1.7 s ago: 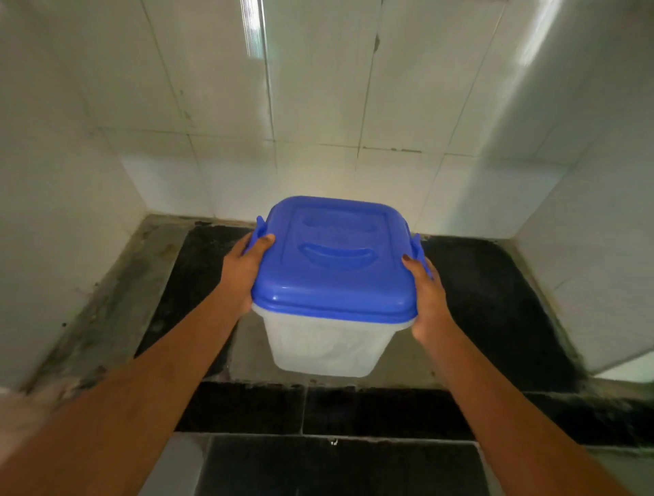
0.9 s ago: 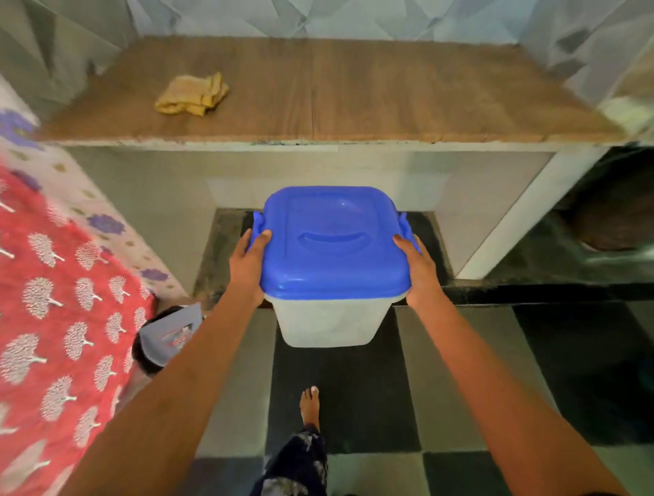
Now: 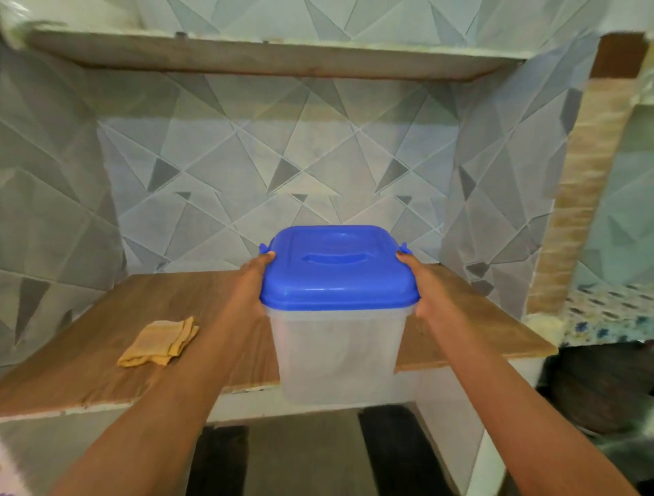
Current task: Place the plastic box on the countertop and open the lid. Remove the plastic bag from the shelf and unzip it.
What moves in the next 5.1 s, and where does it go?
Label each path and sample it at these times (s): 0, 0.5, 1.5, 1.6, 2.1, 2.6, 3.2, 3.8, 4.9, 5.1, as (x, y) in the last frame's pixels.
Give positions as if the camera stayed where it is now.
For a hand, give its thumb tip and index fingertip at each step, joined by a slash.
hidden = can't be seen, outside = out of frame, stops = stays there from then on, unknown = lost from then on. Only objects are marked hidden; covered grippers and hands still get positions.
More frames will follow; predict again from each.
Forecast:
translucent plastic box: (337, 343) (355, 283) (352, 286) (353, 287) (350, 291) (353, 284) (351, 273) stops
blue plastic lid: (337, 266) (352, 237) (346, 244) (346, 245) (344, 245) (346, 243) (346, 237) (429, 171) (431, 286) (434, 291)
left hand: (279, 253)/(283, 255) (314, 223)/(313, 229) (303, 227)/(300, 242) (301, 228)/(299, 242) unknown
right hand: (395, 252)/(392, 253) (393, 224)/(390, 228) (388, 225)/(392, 238) (390, 225)/(394, 238) (399, 238)/(400, 242) (397, 228)/(387, 237) (386, 210)/(378, 223) (464, 231)/(469, 229) (485, 309)/(493, 302) (486, 262)/(485, 260)

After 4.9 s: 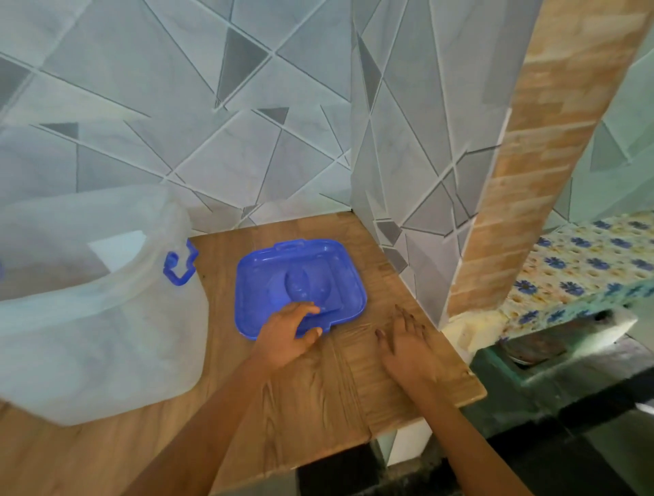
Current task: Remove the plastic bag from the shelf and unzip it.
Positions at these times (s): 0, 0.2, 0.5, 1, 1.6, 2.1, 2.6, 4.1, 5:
blue plastic lid: (299, 286) (307, 271) stops
left hand: (321, 329)/(318, 311) (319, 257)/(302, 224) (115, 100)/(70, 21) unknown
right hand: (380, 326)/(399, 303) (365, 265)/(378, 244) (200, 103)/(233, 44) unknown

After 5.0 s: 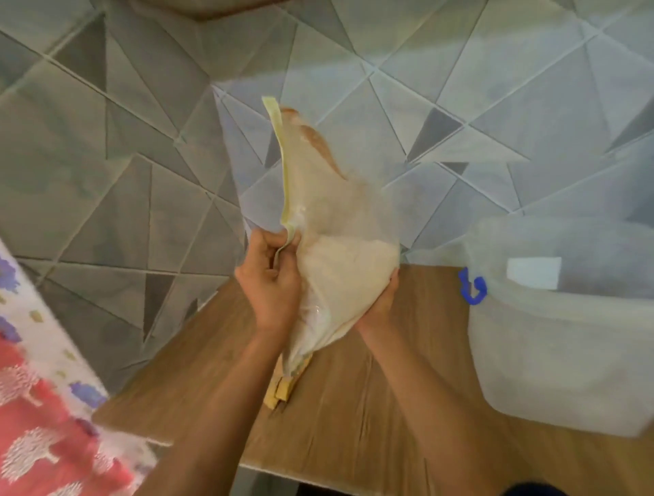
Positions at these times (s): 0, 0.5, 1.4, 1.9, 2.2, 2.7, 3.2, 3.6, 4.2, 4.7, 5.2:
clear zippered plastic bag: (332, 251) (358, 290) (354, 336) (370, 314) (374, 310) (374, 316) (368, 315) (361, 316) (356, 329) (353, 343) (353, 338)
left hand: (291, 237)/(288, 249) (323, 289)/(324, 287) (316, 248)/(325, 252) (374, 215)/(370, 222) (382, 227)/(379, 228) (358, 222)/(358, 224) (371, 222)/(367, 226) (382, 240)/(366, 254) (364, 242)/(348, 266) (338, 257)/(326, 260) (321, 257)/(323, 272)
right hand: (393, 269)/(368, 256) (403, 302)/(386, 296) (391, 254)/(399, 249) (396, 232)/(395, 229) (389, 230)/(383, 229) (385, 231)/(382, 231) (381, 232)/(379, 233) (384, 241)/(384, 242) (364, 253)/(364, 255) (341, 275)/(344, 279) (385, 252)/(387, 260)

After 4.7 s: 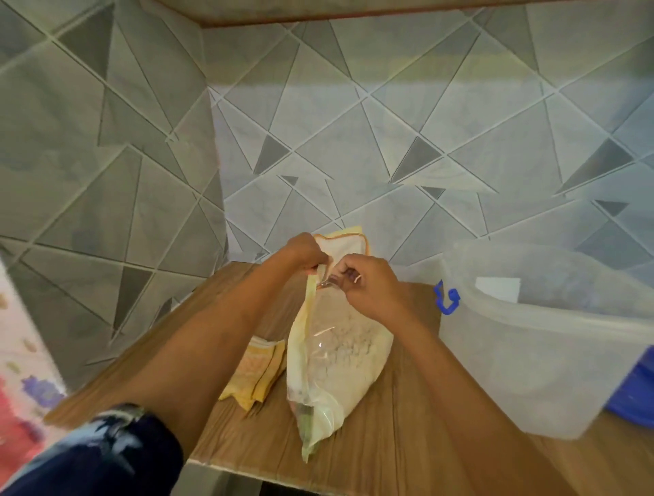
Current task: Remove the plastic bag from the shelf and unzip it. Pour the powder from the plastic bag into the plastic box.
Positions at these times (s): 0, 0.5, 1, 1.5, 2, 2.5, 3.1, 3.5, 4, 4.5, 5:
clear zippered plastic bag: (337, 343) (337, 338) (339, 333) (336, 334) (340, 328) (340, 331) (337, 317) (322, 211) (375, 135) (399, 144) (382, 130)
left hand: (326, 262)/(316, 263) (315, 257)/(313, 274) (316, 275)/(304, 283) (301, 274)/(295, 281) (310, 281)/(291, 289) (310, 296)/(295, 287) (294, 251)/(289, 280) (262, 77)/(275, 81) outside outside outside
right hand: (333, 276)/(334, 280) (372, 259)/(373, 268) (354, 255)/(375, 251) (382, 237)/(389, 231) (370, 232)/(374, 228) (366, 235)/(367, 240) (373, 228)/(372, 229) (419, 173)/(422, 176) (516, 131)/(511, 146) (419, 4)/(437, 13) outside

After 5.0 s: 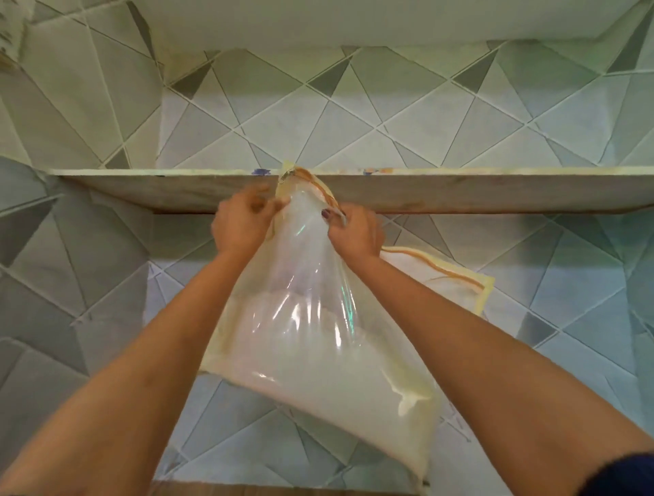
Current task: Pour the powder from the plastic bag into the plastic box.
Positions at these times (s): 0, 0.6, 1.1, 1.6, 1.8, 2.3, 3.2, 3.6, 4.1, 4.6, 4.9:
clear zippered plastic bag: (327, 327) (371, 313) (404, 343) (434, 380) (440, 381) (449, 393) (470, 411) (471, 413) (472, 413) (484, 423) (480, 427)
left hand: (281, 191)/(269, 188) (220, 260)/(239, 266) (291, 206)/(309, 220) (340, 220)/(358, 233) (356, 224)/(373, 239) (389, 227)/(396, 242) (457, 233)/(460, 251) (455, 249)/(452, 261) (423, 253)/(429, 268) (478, 267)/(477, 279) (462, 319)/(459, 322)
right hand: (331, 209)/(331, 217) (386, 185)/(387, 193) (473, 243)/(467, 259) (508, 295)/(506, 303) (521, 315)/(528, 326) (536, 348)/(539, 353) (577, 392)/(586, 401) (586, 386)/(593, 400) (587, 388)/(595, 404) (514, 286)/(510, 285) (518, 293)/(513, 295)

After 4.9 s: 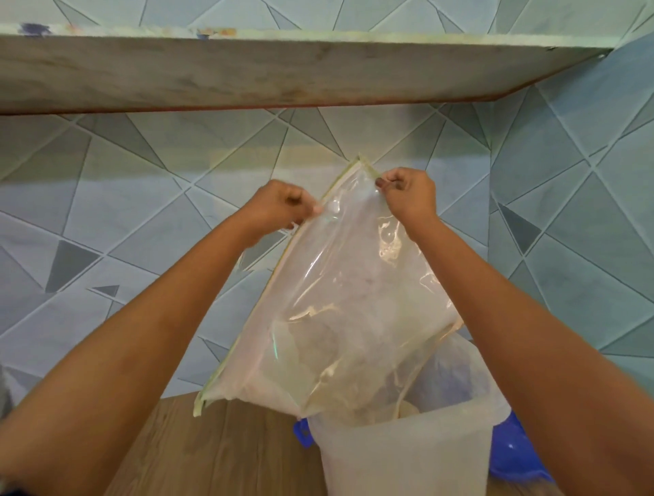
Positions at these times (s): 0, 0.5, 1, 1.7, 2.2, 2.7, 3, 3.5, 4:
clear zippered plastic bag: (342, 307) (351, 305) (358, 306) (395, 290) (404, 284) (403, 289) (407, 285) (410, 279) (429, 278)
left hand: (321, 210)/(319, 214) (219, 385)/(222, 373) (193, 369)/(202, 366) (244, 227)/(253, 222) (254, 209)/(263, 204) (257, 213)/(265, 211) (253, 209)/(260, 208) (249, 195)/(233, 162) (294, 246)/(278, 216)
right hand: (378, 178)/(375, 182) (380, 182)/(380, 184) (399, 188)/(396, 188) (500, 176)/(497, 182) (471, 167)/(471, 147) (407, 211)/(400, 203) (432, 182)/(418, 185) (396, 170)/(393, 170) (403, 171)/(399, 169)

